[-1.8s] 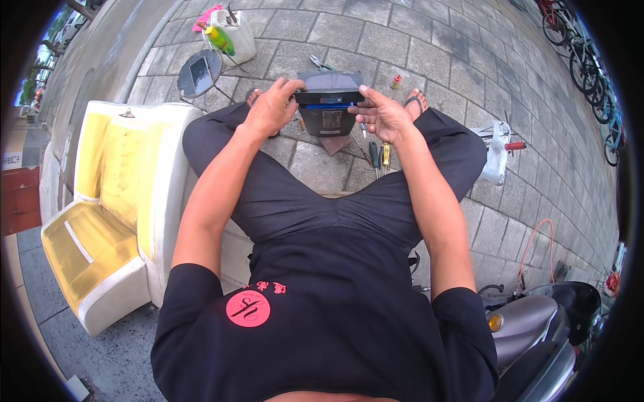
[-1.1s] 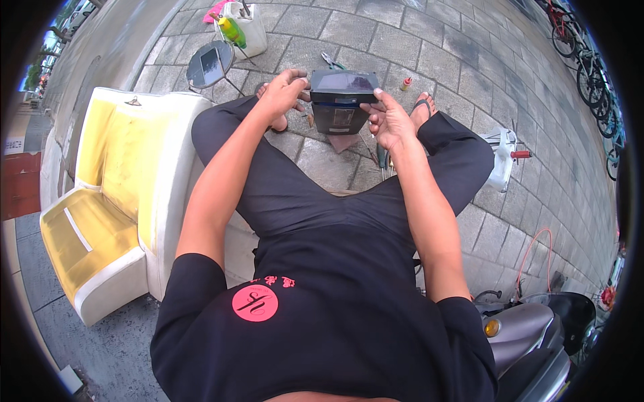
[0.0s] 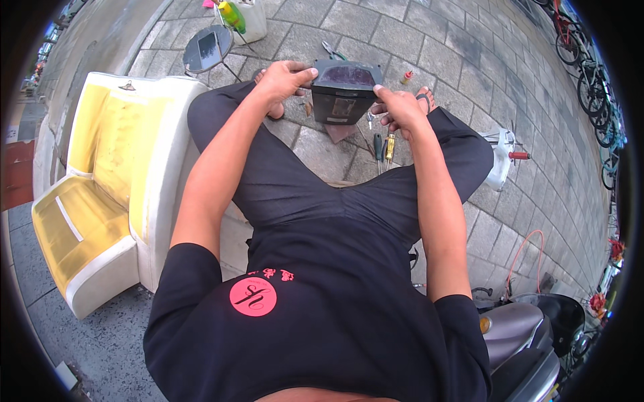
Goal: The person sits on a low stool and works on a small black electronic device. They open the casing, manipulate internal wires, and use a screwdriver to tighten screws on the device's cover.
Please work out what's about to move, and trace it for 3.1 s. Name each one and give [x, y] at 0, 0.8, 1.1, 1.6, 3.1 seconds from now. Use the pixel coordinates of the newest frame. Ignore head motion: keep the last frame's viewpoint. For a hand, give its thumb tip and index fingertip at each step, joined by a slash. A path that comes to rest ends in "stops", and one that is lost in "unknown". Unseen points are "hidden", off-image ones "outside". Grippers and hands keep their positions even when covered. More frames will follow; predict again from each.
left hand: [318, 72]/[311, 71] [318, 74]/[311, 72] [318, 74]/[312, 72] [319, 74]/[312, 72] [293, 89]/[291, 88]

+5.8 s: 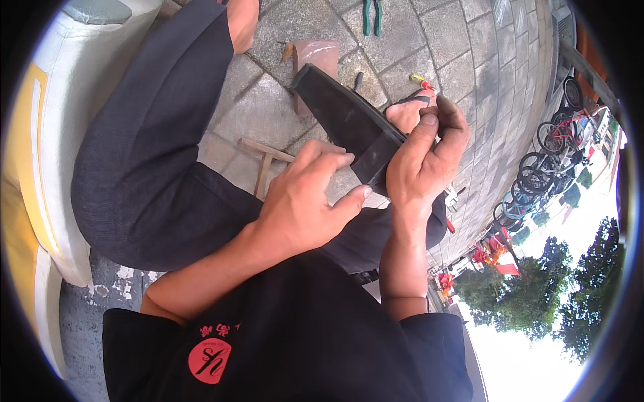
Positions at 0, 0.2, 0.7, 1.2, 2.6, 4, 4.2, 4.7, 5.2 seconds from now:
black device casing with glossy cover: [360, 136] [371, 144] [381, 153] [392, 165] stops
dark green-handled screwdriver: hidden hidden hidden hidden [320, 127] [320, 127] [317, 130] [317, 123] [312, 116]
left hand: [358, 194]/[346, 161] [350, 188]/[340, 157] [348, 166]/[334, 126] [393, 218]/[423, 179] [442, 137]/[445, 91] [444, 156]/[458, 113] [453, 161]/[459, 112] [447, 152]/[457, 108] [436, 145]/[448, 103]
right hand: [430, 116]/[444, 98] [459, 130]/[464, 112] [436, 165]/[433, 154] [432, 169]/[427, 160] [316, 145]/[316, 147] [305, 153]/[306, 150] [315, 151]/[316, 147] [310, 143]/[309, 139] [300, 143]/[299, 137]

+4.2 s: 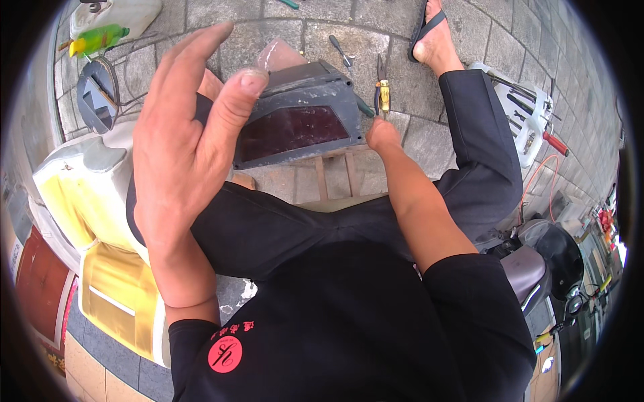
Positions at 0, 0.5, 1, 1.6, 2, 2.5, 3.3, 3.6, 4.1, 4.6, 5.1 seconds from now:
dark green-handled screwdriver: [365, 109] [358, 102] [351, 99] [357, 105] [363, 110] stops
left hand: [255, 72]/[227, 27] [255, 69]/[230, 25] [258, 71]/[232, 29] [186, 27]/[193, 10] [142, 15]/outside [174, 8]/outside [184, 32]/outside [183, 34]/[199, 2] [158, 57]/[181, 9] [140, 56]/[140, 23] [143, 44]/[143, 6]
right hand: [373, 130]/[376, 125] [364, 124]/[362, 121] [358, 129]/[355, 124] [356, 120]/[362, 113] [350, 51]/[370, 16] [287, 31]/outside [400, 77]/[398, 55] [384, 99]/[379, 79] [375, 83]/[388, 44] [150, 104]/[187, 67] [182, 96]/[177, 46]

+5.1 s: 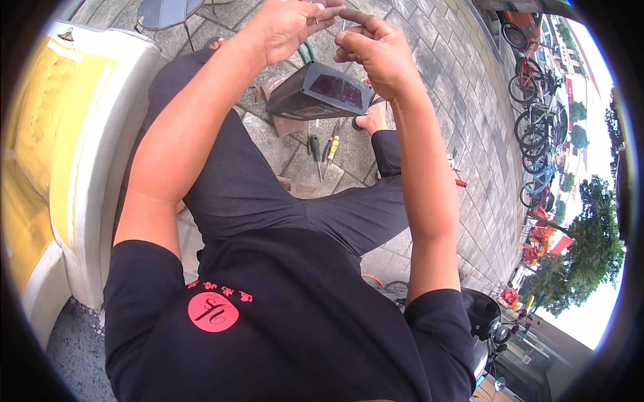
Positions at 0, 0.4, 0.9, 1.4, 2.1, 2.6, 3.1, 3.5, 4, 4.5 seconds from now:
left hand: [323, 8]/outside [317, 6]/outside [319, 7]/[325, 1] [334, 10]/[337, 1] [335, 34]/[355, 8] outside [305, 3]/outside [310, 5]/outside [312, 9]/outside [313, 10]/outside
right hand: [339, 37]/[337, 24] [350, 61]/[345, 55] [320, 89]/[316, 82] [328, 86]/[327, 71] [343, 26]/[348, 31] [341, 55]/[343, 54] [334, 61]/[336, 57] [330, 59]/[333, 56] [328, 59]/[330, 55] [328, 57]/[330, 51]

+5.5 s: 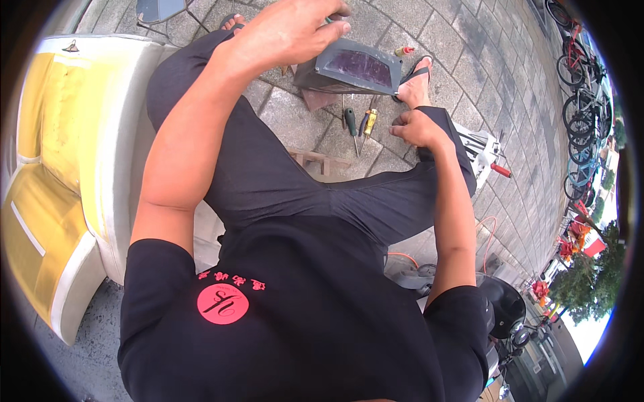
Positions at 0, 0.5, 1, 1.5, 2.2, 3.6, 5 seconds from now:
black device casing with glossy cover: [353, 68] [346, 86] [337, 91] [344, 77] [363, 70] stops
yellow-handled screwdriver: [370, 125] [370, 125] [365, 132] [408, 96] [390, 6] [371, 5] [358, 10]
left hand: [346, 30]/[343, 15] [344, 73]/[348, 33] [335, 72]/[342, 31] [346, 69]/[324, 23] [361, 58]/[350, 29] [361, 59]/[342, 40] [358, 59]/[343, 41]
right hand: [393, 130]/[398, 131] [345, 129]/[354, 123] [364, 120]/[375, 122] [422, 74]/[429, 78] outside [388, 5]/outside outside

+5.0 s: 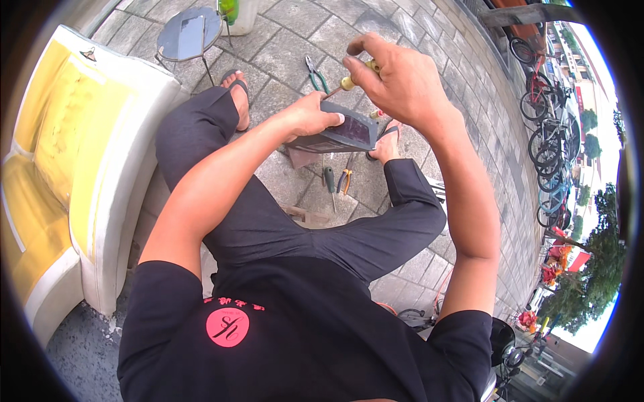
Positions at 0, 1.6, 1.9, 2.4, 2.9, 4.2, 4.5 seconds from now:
left hand: [341, 120]/[328, 103] [320, 110]/[322, 97] stops

